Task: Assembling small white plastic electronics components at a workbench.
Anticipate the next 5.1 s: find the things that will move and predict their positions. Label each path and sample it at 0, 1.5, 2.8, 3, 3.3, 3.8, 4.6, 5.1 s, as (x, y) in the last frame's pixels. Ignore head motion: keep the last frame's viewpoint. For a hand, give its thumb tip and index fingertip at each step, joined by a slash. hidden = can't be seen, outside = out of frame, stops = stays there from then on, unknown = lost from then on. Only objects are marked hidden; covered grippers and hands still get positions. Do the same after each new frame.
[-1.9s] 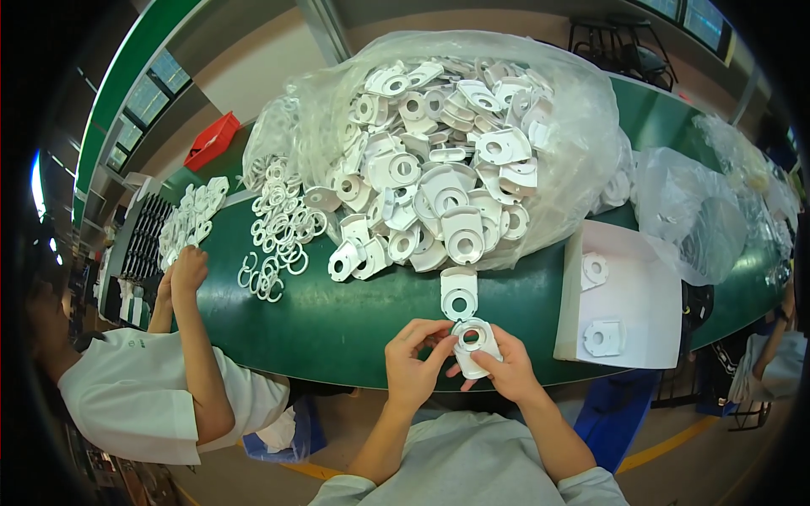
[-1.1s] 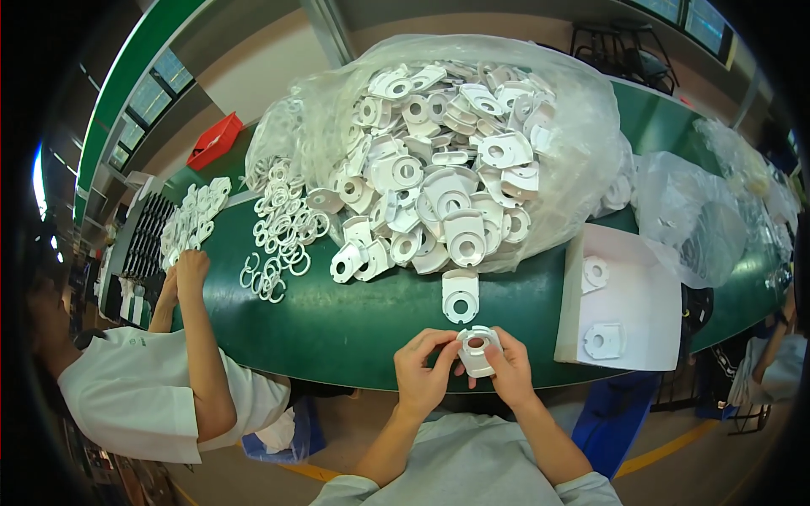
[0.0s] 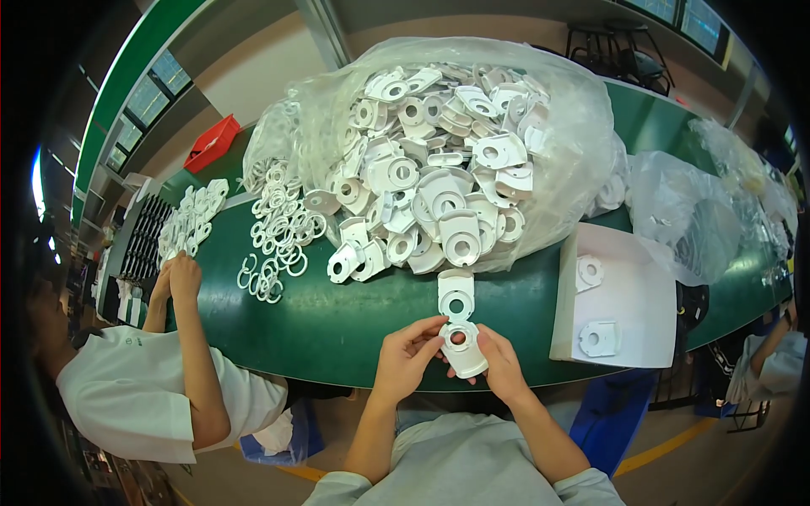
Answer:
white plastic housing plate: (463, 349) (600, 304) stops
white plastic housing plate: (456, 295) (450, 308) (438, 342) (444, 351) (451, 350) (446, 348) (446, 339) (446, 339)
white plastic C-shaped ring: hidden hidden hidden hidden hidden (292, 269) (389, 314) (403, 314)
round white plastic insert: hidden hidden (437, 331) (444, 339) (453, 337) (446, 338) (443, 329) (441, 330)
left hand: (445, 342)/(447, 319) (434, 328)/(427, 307) (430, 335)/(429, 314) (431, 343)/(434, 325) (331, 291)/(327, 285) (298, 263)/(293, 261) (385, 322)/(386, 307) (397, 334)/(398, 317)
right hand: (483, 328)/(454, 334) (668, 209)/(673, 194) (451, 353)/(446, 323) (448, 348)/(442, 326) (455, 346)/(445, 333) (452, 343)/(441, 334) (453, 331)/(437, 325) (456, 328)/(436, 326)

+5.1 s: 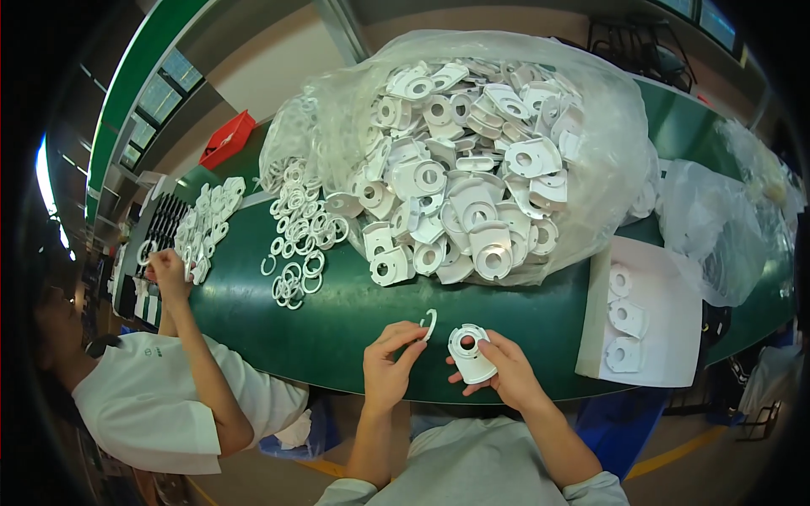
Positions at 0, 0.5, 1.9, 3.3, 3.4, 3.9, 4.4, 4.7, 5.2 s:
white plastic housing plate: (472, 353) (471, 353) (494, 358) (485, 371) (484, 379) (481, 368) (490, 369) (492, 365) (668, 342)
white plastic C-shaped ring: (429, 325) (464, 340) hidden hidden hidden hidden hidden hidden hidden
round white plastic insert: (467, 342) (467, 341) (496, 347) hidden hidden (474, 358) (479, 359) (483, 356) (665, 327)
left hand: (423, 345)/(424, 329) (458, 371)/(470, 358) (460, 373)/(461, 350) (470, 374)/(472, 355) (470, 376)/(473, 359) (464, 364)/(466, 338) (468, 366)/(468, 343) (471, 370)/(475, 350) (405, 308)/(391, 282)
right hand: (483, 341)/(462, 337) (487, 337)/(463, 336) (501, 358)/(485, 337) (487, 366)/(476, 363) (487, 369)/(477, 374) (502, 344)/(472, 356) (483, 378)/(476, 355) (485, 374)/(478, 353) (650, 351)/(659, 326)

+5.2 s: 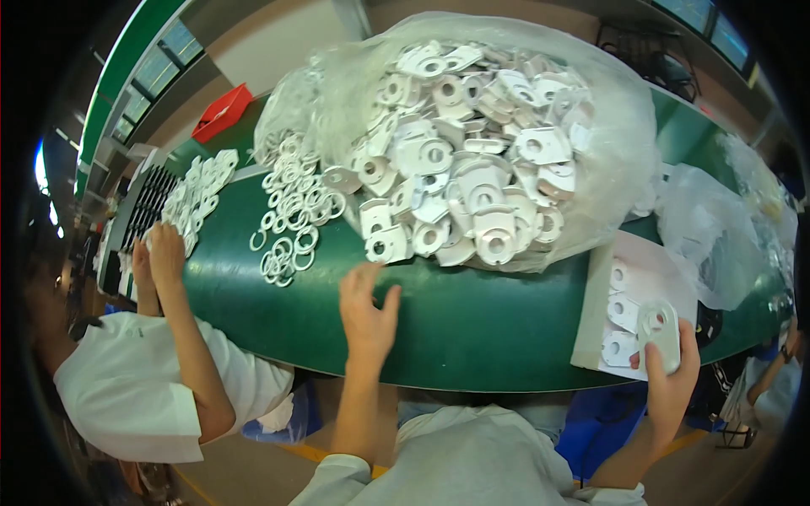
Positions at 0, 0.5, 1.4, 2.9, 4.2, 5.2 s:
white plastic housing plate: (659, 335) (617, 307) stops
white plastic housing plate: (387, 245) (381, 281) (511, 362) (476, 367) (489, 350) (508, 342)
white plastic C-shaped ring: hidden hidden hidden hidden (432, 316) (443, 304)
round white plastic insert: hidden (700, 242) (674, 287) (478, 351) (473, 333) (490, 326)
left hand: (391, 295)/(378, 268) (351, 290)/(348, 274) (454, 339)/(468, 327) (417, 344)/(413, 331) (435, 306)/(439, 282) (469, 312)/(473, 295)
right hand: (641, 343)/(650, 319) (698, 238)/(695, 246) (690, 276)/(683, 283) (485, 351)/(472, 343) (495, 321)/(468, 326) (491, 341)/(482, 315)

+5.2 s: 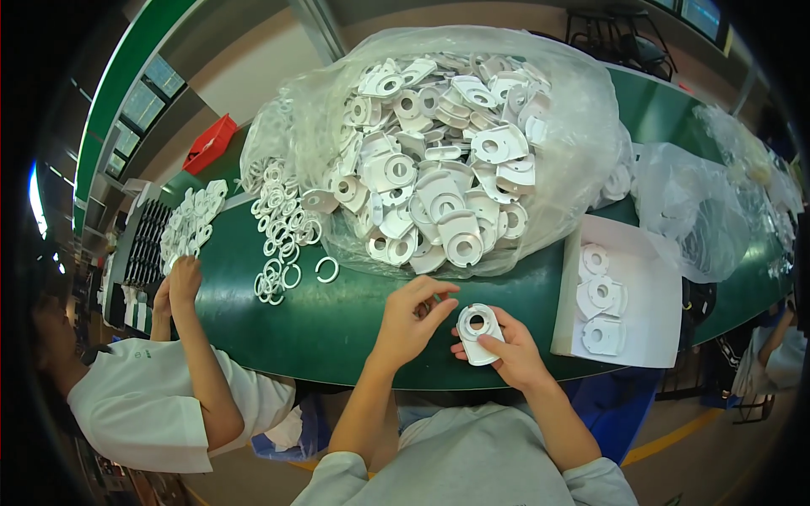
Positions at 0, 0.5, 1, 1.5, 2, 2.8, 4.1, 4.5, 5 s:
white plastic housing plate: (480, 334) (479, 338) (477, 336) (478, 337) (475, 342) (472, 340) (483, 347) (481, 349) (476, 351)
white plastic C-shaped ring: (428, 304) (471, 326) (472, 324) (471, 326) (469, 331) (467, 330) hidden hidden hidden
round white plastic insert: (477, 323) (475, 326) (473, 324) (473, 326) (470, 331) (467, 329) (483, 337) (478, 340) (471, 344)
left hand: (454, 310)/(457, 293) (462, 329)/(463, 310) (452, 318)/(455, 307) (458, 318)/(462, 306) (450, 329)/(455, 316) (452, 329)/(450, 316) (465, 348)/(463, 329) (462, 346)/(461, 332) (454, 343)/(456, 334)
right hand: (479, 337)/(469, 313) (477, 341)/(470, 312) (500, 319)/(470, 308) (478, 339)/(470, 307) (476, 346)/(470, 304) (478, 338)/(469, 304) (481, 342)/(474, 330) (478, 346)/(472, 335) (473, 347)/(465, 337)

